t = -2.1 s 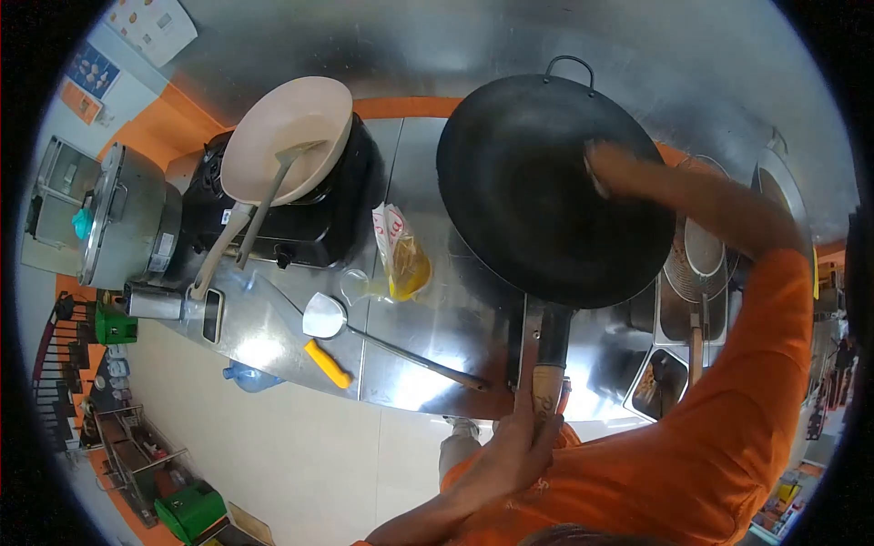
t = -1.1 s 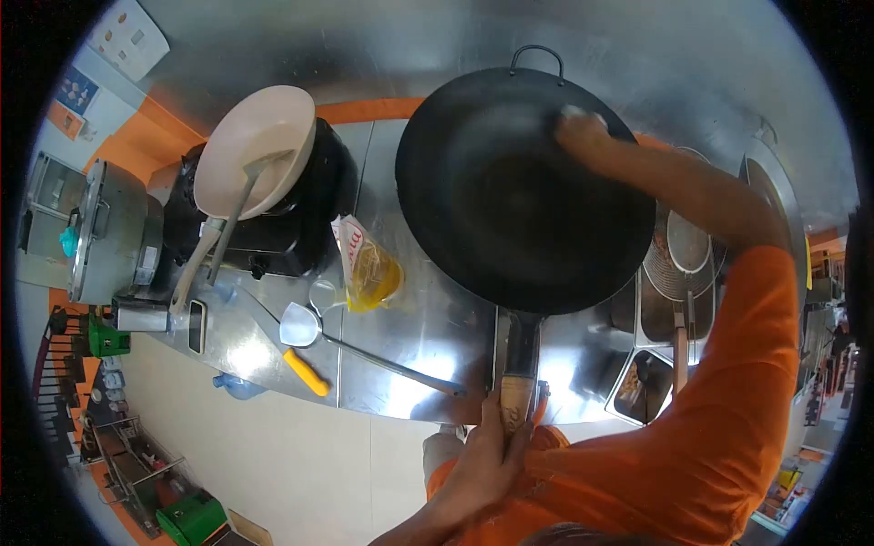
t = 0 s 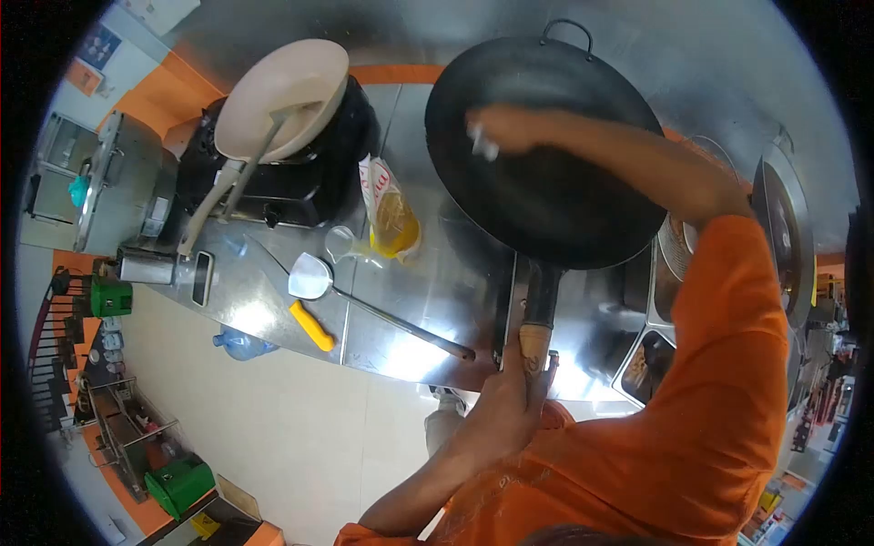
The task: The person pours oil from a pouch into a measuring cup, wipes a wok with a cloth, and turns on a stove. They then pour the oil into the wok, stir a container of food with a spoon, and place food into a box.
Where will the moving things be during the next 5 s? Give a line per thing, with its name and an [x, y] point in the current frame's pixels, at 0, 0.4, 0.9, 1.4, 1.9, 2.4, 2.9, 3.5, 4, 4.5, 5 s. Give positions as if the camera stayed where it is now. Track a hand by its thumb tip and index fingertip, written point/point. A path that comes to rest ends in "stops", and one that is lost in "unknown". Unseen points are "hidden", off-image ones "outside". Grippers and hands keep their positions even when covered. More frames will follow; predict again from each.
crumpled white wiping cloth: [482, 142] [467, 159] [503, 103] [564, 107] [583, 163] [613, 374] [351, 443] [321, 420] [456, 376] [495, 352] [432, 373]
left hand: [547, 373]/[530, 343] [551, 370]/[520, 333] [551, 372]/[525, 339] [545, 379]/[518, 343] [540, 378]/[518, 339] [531, 400]/[533, 365] [354, 416]/[362, 424] [331, 422]/[335, 424] [465, 388]/[460, 375] [499, 363]/[496, 351] [442, 382]/[444, 374]
right hand: [502, 145]/[496, 137] [496, 154]/[483, 147] [515, 127]/[511, 120] [554, 138]/[551, 127] [609, 186]/[610, 175] [593, 404]/[615, 367] [519, 394]/[498, 401] [526, 376]/[513, 382] [516, 387]/[508, 389] [506, 388]/[502, 393] [520, 386]/[514, 390]

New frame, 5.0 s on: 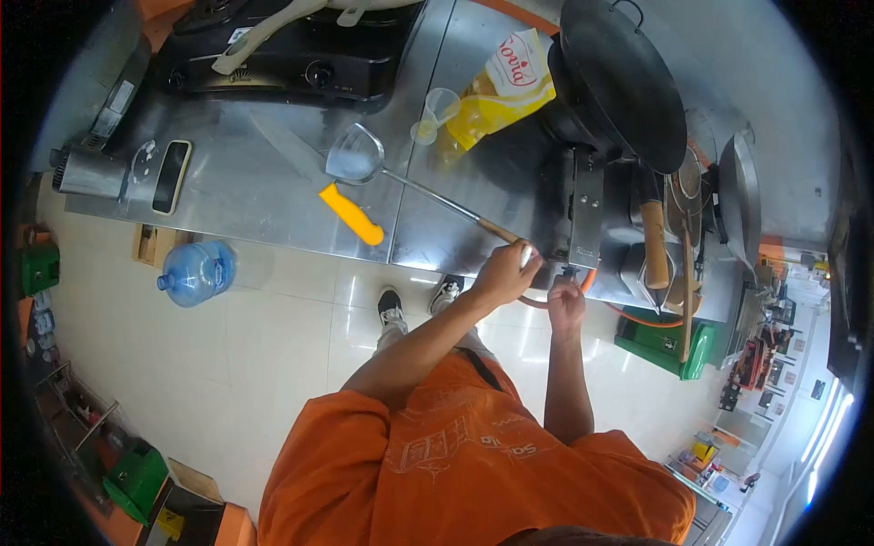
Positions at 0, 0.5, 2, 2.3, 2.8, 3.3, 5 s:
crumpled white wiping cloth: [526, 254] [432, 296] hidden hidden hidden hidden hidden
left hand: [543, 260]/[536, 254] [450, 300]/[446, 291] [344, 347]/[343, 346] [311, 388]/[308, 387] [325, 358]/[322, 350] [309, 349]/[315, 366] [514, 348]/[486, 365]
right hand: [577, 276]/[575, 278] [567, 272]/[563, 271] [581, 274]/[566, 279] [582, 274]/[566, 278] [582, 275]/[566, 278] [512, 353]/[512, 358] [554, 391]/[550, 396]

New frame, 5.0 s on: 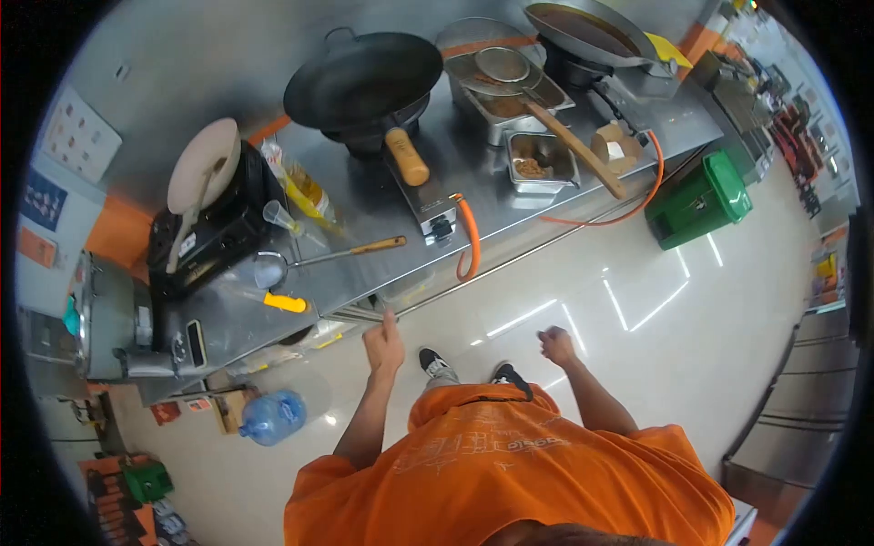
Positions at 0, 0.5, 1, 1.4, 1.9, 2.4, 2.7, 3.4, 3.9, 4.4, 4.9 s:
crumpled white wiping cloth: hidden hidden hidden [560, 129] [444, 163] [410, 210] [394, 233] [367, 274] hidden hidden hidden
yellow-handled knife: [265, 298] [265, 298] [265, 298] [265, 298] [265, 298] [265, 298] [265, 298] [265, 298] [267, 300] [235, 374] [84, 440]
right hand: [540, 333]/[544, 340] [592, 431]/[595, 425] [589, 356]/[592, 355] [580, 318]/[581, 325] [447, 191]/[451, 155] [445, 184]/[441, 204] [383, 237]/[360, 209] [369, 258]/[364, 256] [407, 260]/[417, 266] [461, 284]/[473, 289] [456, 338]/[466, 339]

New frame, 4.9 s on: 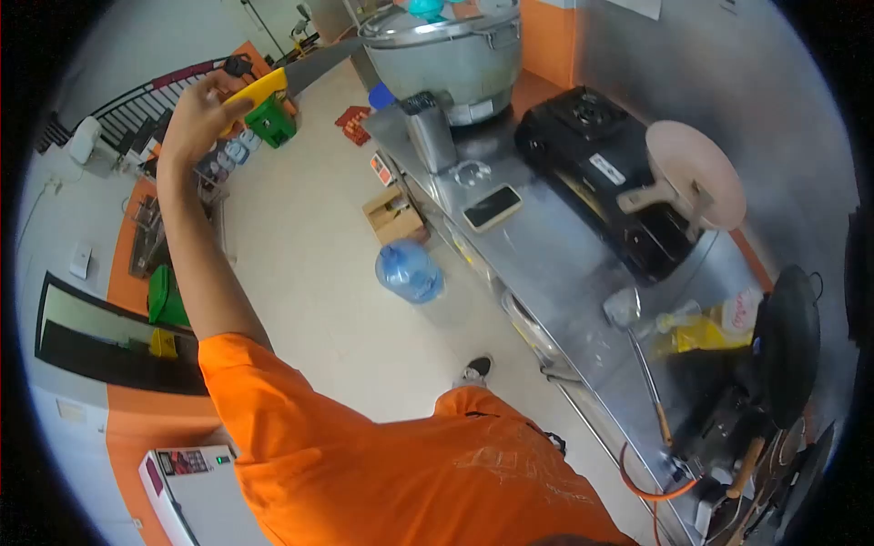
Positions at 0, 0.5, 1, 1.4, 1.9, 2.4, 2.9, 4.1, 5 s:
yellow-handled knife: [284, 79] [338, 46] [371, 39] [391, 63] [403, 80] stops
yellow and white oil pouch: [713, 325] [713, 325] [713, 325] [713, 325] [713, 325] [713, 325] [718, 322] [590, 241] [592, 248]
left hand: [247, 103]/[243, 97] [312, 10]/[317, 6] outside [383, 19]/[379, 22] [398, 35]/[393, 39] [373, 39]/[372, 18] [480, 353]/[483, 353] [468, 270]/[469, 273] [637, 302]/[655, 287]
right hand: [572, 484]/[572, 494] [531, 445]/[533, 452] [524, 453]/[527, 461] [519, 452]/[522, 456] [525, 460]/[520, 467] [583, 460]/[568, 468] [743, 334]/[738, 342] [613, 246]/[615, 244] [651, 289]/[652, 278]

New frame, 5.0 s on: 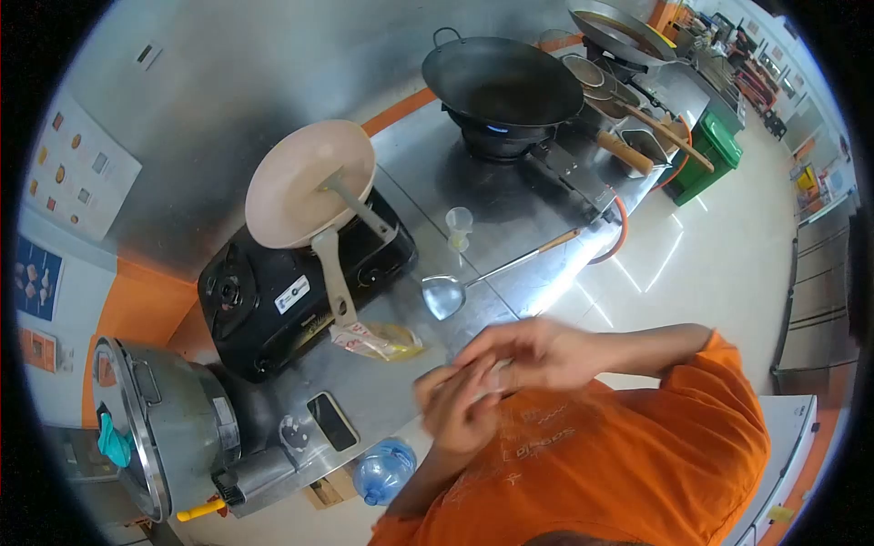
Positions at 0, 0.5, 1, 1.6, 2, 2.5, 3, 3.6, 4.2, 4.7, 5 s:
crumpled white wiping cloth: [497, 374] [618, 77] [467, 54] [480, 52] [485, 63] [506, 83] [541, 116] [538, 112] [501, 87] [512, 78] [500, 75]
left hand: [495, 388]/[477, 361] [622, 167]/[592, 150] [623, 137]/[608, 145] [619, 136]/[607, 142] [621, 139]/[610, 145] [622, 136]/[610, 142] [621, 137]/[609, 144] [618, 137]/[605, 144] [617, 139]/[604, 144] stops
right hand: [490, 385]/[469, 367] [628, 87]/[618, 76] [484, 62]/[475, 60] [493, 58]/[488, 58] [493, 65]/[483, 60] [514, 83]/[507, 83] [545, 114]/[544, 117] [539, 108]/[538, 112] [516, 86]/[505, 88] [521, 76]/[516, 78] [508, 73]/[503, 75]

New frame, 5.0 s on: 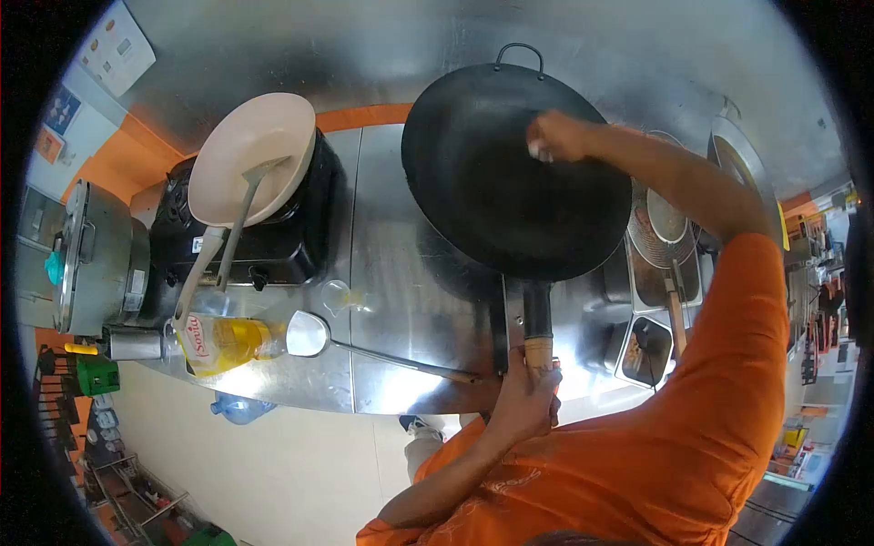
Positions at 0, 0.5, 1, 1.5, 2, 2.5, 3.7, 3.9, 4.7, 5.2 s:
black wok with wooden handle: [516, 172] [510, 175] [511, 170] [520, 170] [527, 176] [514, 183] [499, 187] [499, 187] [528, 199] [563, 225]
crumpled white wiping cloth: [539, 150] [501, 260] [526, 98] [561, 224] [517, 98] [537, 269] [291, 435] [314, 399] [317, 400] [322, 393]
clear plastic measuring cup: [340, 296] [340, 296] [340, 296] [340, 296] [340, 296] [340, 296] [344, 306] [369, 318] stops
left hand: [558, 369]/[544, 358] [556, 373]/[541, 355] [554, 368]/[540, 355] [558, 365]/[522, 337] [553, 368]/[534, 352] [549, 368]/[533, 352] [299, 439]/[287, 427] [322, 408]/[308, 397] [332, 417]/[294, 393] [340, 435]/[295, 427]
right hand: [550, 154]/[544, 152] [498, 261]/[497, 257] [529, 104]/[531, 95] [558, 220]/[559, 215] [528, 109]/[527, 107] [552, 283]/[532, 260] [335, 324]/[351, 313] [358, 334]/[377, 322] [543, 389]/[538, 399] [672, 394]/[657, 404]

